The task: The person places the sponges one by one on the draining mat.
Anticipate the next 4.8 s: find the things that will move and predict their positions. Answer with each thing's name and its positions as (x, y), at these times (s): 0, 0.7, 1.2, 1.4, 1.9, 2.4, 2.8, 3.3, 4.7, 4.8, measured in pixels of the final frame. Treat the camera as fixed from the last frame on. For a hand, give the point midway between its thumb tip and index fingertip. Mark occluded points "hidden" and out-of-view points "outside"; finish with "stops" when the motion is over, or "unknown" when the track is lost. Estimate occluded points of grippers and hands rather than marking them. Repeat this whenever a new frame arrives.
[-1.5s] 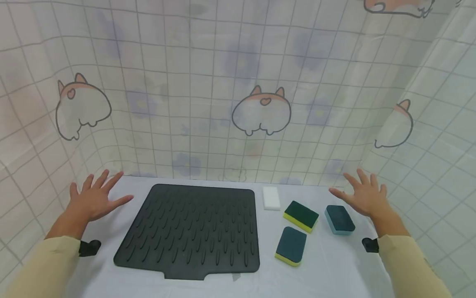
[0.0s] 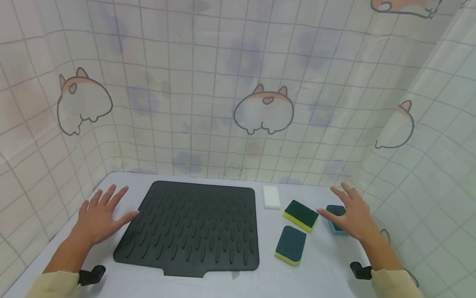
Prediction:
left hand: (136, 197) (145, 208) (143, 212) (142, 213) (141, 212) (138, 214) (138, 216) (137, 217) stops
right hand: (322, 198) (310, 209) (309, 217) (306, 220) (302, 230) (297, 238) (294, 239) (292, 240) stops

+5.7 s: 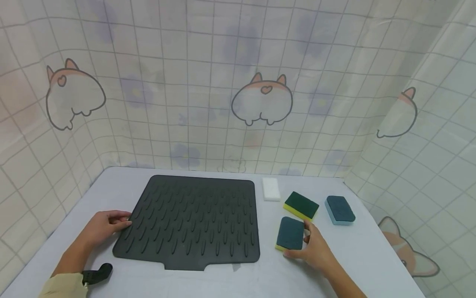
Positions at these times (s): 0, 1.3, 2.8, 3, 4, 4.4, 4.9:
teal and yellow sponge: (290, 234) (286, 232) (274, 225) (272, 225) (262, 216) (255, 216) (247, 215)
right hand: (291, 232) (288, 228) (275, 220) (274, 220) (263, 213) (257, 213) (250, 211)

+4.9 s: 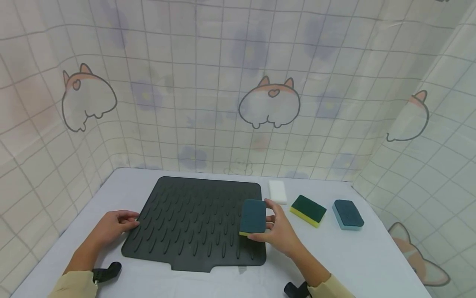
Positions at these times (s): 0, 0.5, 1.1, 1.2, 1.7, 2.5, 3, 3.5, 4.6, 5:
teal and yellow sponge: (253, 218) (245, 217) (233, 219) (231, 219) (223, 216) (211, 216) (203, 214) (195, 213) (182, 209) (177, 212)
right hand: (256, 214) (248, 213) (237, 213) (235, 213) (228, 212) (216, 210) (209, 210) (202, 208) (189, 204) (185, 206)

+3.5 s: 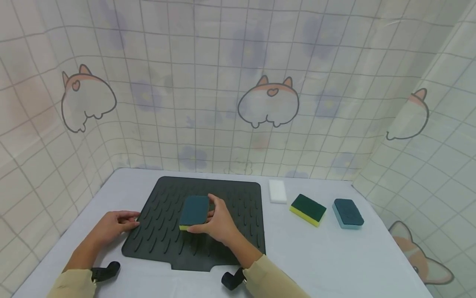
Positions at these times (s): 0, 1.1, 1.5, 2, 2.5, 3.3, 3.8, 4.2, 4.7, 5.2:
teal and yellow sponge: (194, 213) (181, 209) (177, 211) (171, 212) (169, 213) (169, 215) stops
right hand: (201, 208) (189, 204) (184, 205) (178, 207) (177, 208) (177, 211) (178, 212) (179, 212) (180, 213) (184, 213)

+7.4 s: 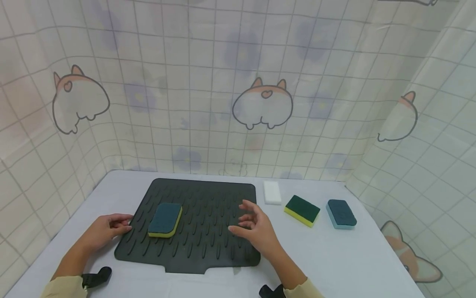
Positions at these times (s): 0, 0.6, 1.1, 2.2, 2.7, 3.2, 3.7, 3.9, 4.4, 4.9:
right hand: (236, 211) (260, 212) (281, 212) (325, 208) (334, 208) (337, 209) (339, 208) (339, 209) (335, 210) unknown

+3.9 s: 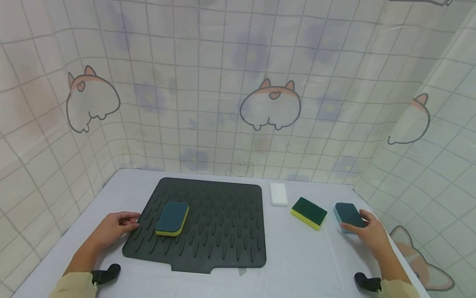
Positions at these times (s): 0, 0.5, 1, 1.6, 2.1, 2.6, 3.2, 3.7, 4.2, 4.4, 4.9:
teal and light blue sponge: (350, 218) (349, 217) (349, 217) (349, 217) (351, 216) (345, 213) (347, 208) (343, 206) (332, 203) (329, 204) (321, 204)

